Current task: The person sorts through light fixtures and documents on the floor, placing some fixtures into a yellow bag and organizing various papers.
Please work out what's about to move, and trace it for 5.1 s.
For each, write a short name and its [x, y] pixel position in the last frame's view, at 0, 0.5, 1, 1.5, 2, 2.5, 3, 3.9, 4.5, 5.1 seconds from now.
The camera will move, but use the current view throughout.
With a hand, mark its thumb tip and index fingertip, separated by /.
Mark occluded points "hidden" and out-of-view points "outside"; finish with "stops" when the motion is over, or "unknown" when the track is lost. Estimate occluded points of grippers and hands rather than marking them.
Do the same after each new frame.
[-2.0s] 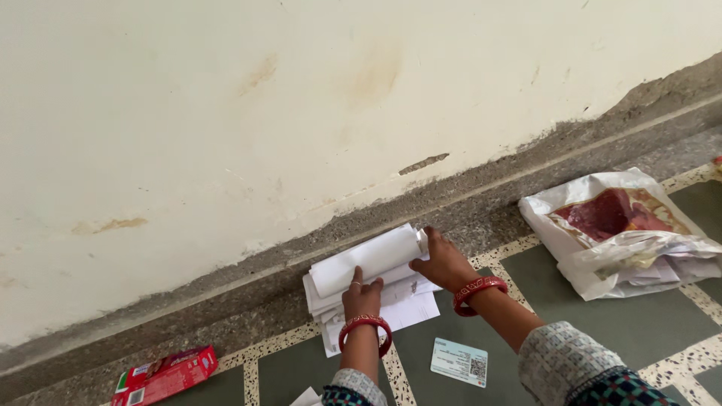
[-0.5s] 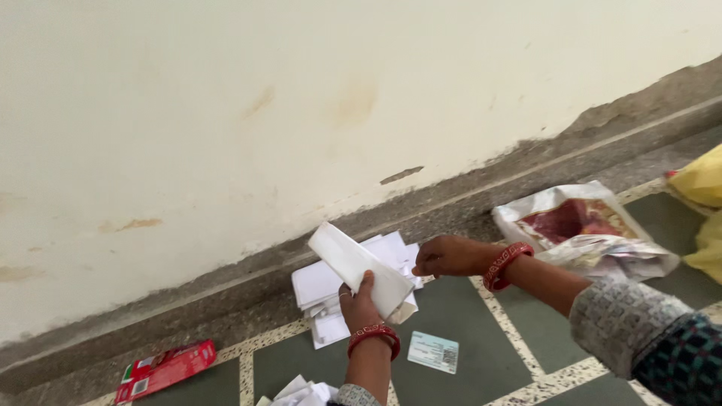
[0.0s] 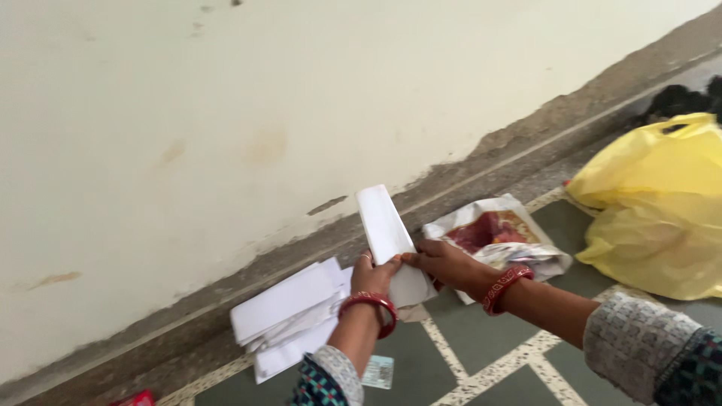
long folded white paper: [390, 242] [494, 278] [552, 345] [553, 306] [495, 286] hidden hidden hidden hidden hidden
white plastic bag with red and gold print: [496, 238] [496, 238] [496, 238] [490, 238] [489, 235] [474, 237] [472, 238] [480, 236] [476, 237] [474, 236]
left hand: [399, 254]/[388, 250] [497, 285]/[475, 282] [495, 302]/[484, 292] [482, 283]/[474, 259] [475, 291]/[472, 265] [459, 302]/[460, 276] [459, 312]/[452, 276] [471, 303]/[458, 272] [472, 293]/[453, 261] [466, 296]/[445, 259]
right hand: [404, 255]/[408, 268] [514, 289]/[508, 291] [577, 347]/[564, 339] [572, 308]/[569, 311] [498, 274]/[495, 271] [465, 260]/[466, 255] [462, 271]/[462, 261] [473, 281]/[466, 266] [527, 292]/[518, 271] [538, 273]/[552, 243]

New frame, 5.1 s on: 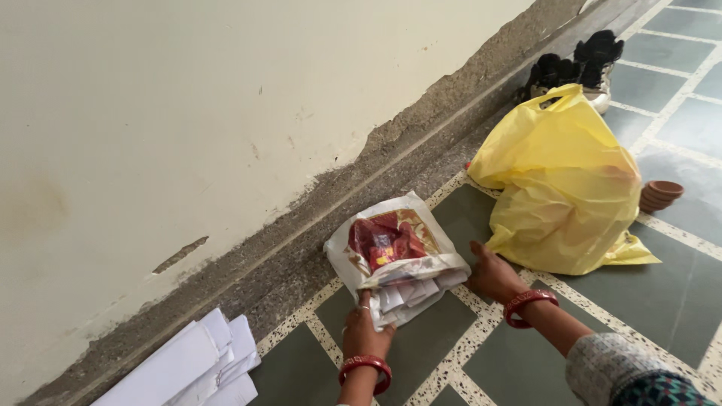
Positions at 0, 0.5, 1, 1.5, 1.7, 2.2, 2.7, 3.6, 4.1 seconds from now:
white plastic bag with red and gold print: [394, 250] [401, 255] [387, 242] [382, 268] [369, 221] [394, 309] [410, 337] [421, 382] [404, 370]
left hand: [393, 326]/[364, 287] [377, 297]/[356, 274] [321, 221]/[305, 203] [271, 225]/[265, 218] [270, 209]/[283, 207] [327, 317]/[335, 326] [399, 334]/[395, 326] [381, 361]/[355, 350] outside
right hand: [465, 278]/[473, 241] [463, 248]/[463, 253] [444, 186]/[440, 179] [435, 164]/[432, 161] [456, 144]/[440, 142] [446, 267]/[447, 275] [426, 272]/[439, 287] [452, 350]/[452, 336] [450, 356]/[449, 346]

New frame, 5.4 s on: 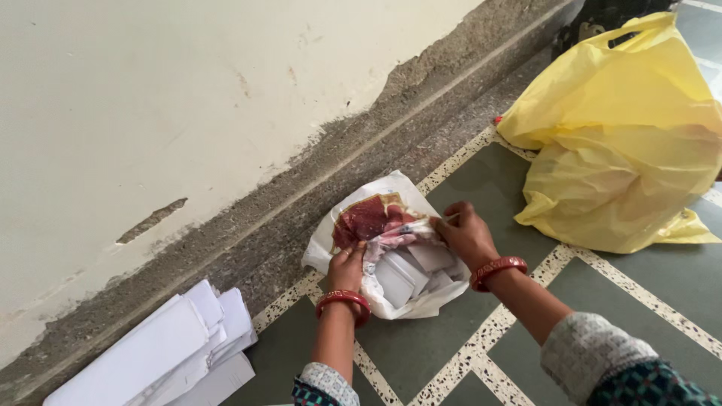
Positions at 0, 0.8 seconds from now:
white plastic bag with red and gold print: [388, 245] [385, 227]
left hand: [363, 241]/[368, 249] [405, 291]/[383, 222]
right hand: [433, 219]/[446, 220] [418, 288]/[431, 218]

